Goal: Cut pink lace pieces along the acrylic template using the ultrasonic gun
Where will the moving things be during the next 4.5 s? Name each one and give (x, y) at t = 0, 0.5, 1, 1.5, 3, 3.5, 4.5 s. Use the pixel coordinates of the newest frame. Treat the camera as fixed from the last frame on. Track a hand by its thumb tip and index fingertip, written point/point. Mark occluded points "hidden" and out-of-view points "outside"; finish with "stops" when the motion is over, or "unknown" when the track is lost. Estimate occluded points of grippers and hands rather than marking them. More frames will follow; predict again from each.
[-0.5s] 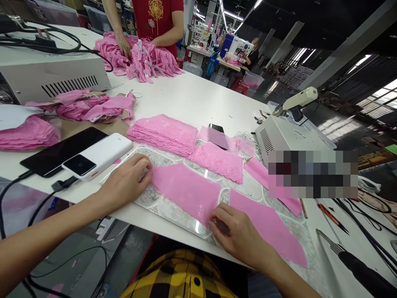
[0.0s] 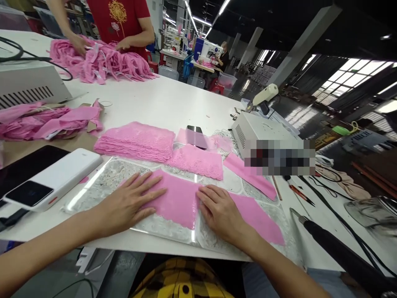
black ultrasonic cutting gun: (338, 251) (338, 251) (338, 251) (349, 260) outside outside outside
pink lace piece: (174, 197) (159, 184) stops
left hand: (154, 210)/(168, 189) (200, 222)/(213, 206) (251, 232)/(266, 225) (255, 233)/(272, 231) (254, 231)/(277, 230) (253, 231)/(274, 230) (261, 233)/(269, 224)
right hand: (201, 202)/(195, 193) (259, 219)/(251, 209) (297, 238)/(288, 228) (315, 244)/(343, 238) outside outside outside

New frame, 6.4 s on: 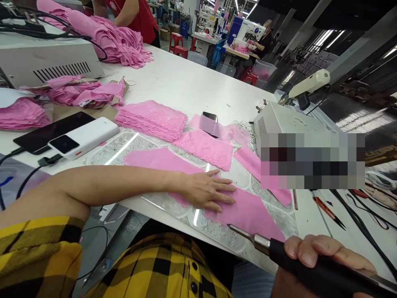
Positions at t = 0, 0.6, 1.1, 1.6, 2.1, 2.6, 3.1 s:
black ultrasonic cutting gun: (326, 274) (284, 250) (282, 250) (276, 243) (271, 237) (263, 230) (262, 228)
left hand: (222, 214)/(237, 207) (222, 215)/(235, 205) (221, 216)/(234, 206) (204, 201)/(216, 198) (169, 209)/(190, 196) (169, 217)/(192, 198) (167, 220)/(192, 200)
right hand: (362, 286)/(334, 258) (298, 253)/(287, 233) (286, 247)/(281, 235) unknown

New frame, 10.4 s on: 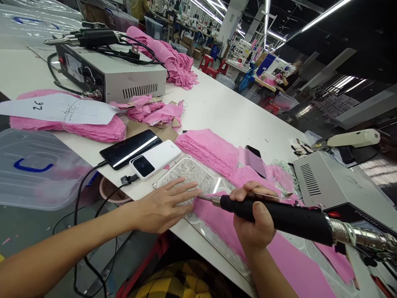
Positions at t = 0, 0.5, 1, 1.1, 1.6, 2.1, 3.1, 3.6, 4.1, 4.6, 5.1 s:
black ultrasonic cutting gun: (279, 217) (341, 222) (317, 211) (314, 210) (314, 207) outside outside outside outside outside outside
left hand: (184, 213)/(194, 209) (185, 205)/(202, 205) (194, 205)/(210, 206) (194, 205)/(210, 206) (192, 204)/(208, 206) (187, 202)/(213, 206) unknown
right hand: (254, 202)/(256, 194) (300, 200)/(300, 194) (291, 194)/(292, 189) (290, 194)/(289, 189) (288, 191)/(290, 190) (381, 253)/(376, 245) (371, 249)/(370, 244) (383, 268)/(377, 254) (379, 266)/(378, 253) (377, 266)/(372, 254) (391, 276)/(379, 262)

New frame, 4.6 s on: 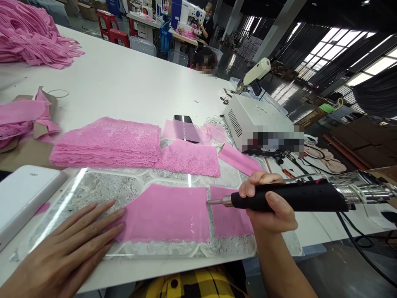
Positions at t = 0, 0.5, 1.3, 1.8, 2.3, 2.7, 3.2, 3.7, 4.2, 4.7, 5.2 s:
black ultrasonic cutting gun: (292, 197) (299, 201) (298, 209) (257, 188) (250, 184) (234, 180) (231, 180) (194, 182) (185, 182) (168, 195) (152, 208)
right hand: (267, 194)/(263, 185) (274, 199)/(267, 190) (277, 205)/(267, 195) (231, 179)/(231, 173) (227, 177)/(227, 173) (209, 174)/(210, 169) (208, 174)/(209, 170) (168, 178)/(168, 171) (161, 179)/(163, 176) (142, 193)/(145, 187) (127, 207)/(127, 198)

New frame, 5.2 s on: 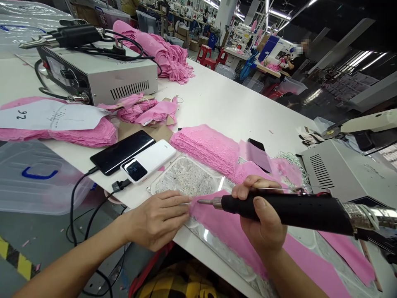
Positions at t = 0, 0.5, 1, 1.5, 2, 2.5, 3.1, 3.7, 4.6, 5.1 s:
black ultrasonic cutting gun: (288, 209) (281, 211) (396, 239) outside outside outside outside outside outside outside
left hand: (178, 224)/(197, 223) (181, 224)/(197, 223) (177, 222)/(195, 220) (273, 262)/(287, 261) (290, 288)/(302, 286) (283, 292)/(297, 287) outside outside (287, 249)/(297, 246) (292, 286)/(307, 293)
right hand: (255, 197)/(255, 190) (247, 200)/(249, 192) (324, 211)/(324, 200) outside outside outside outside outside outside outside

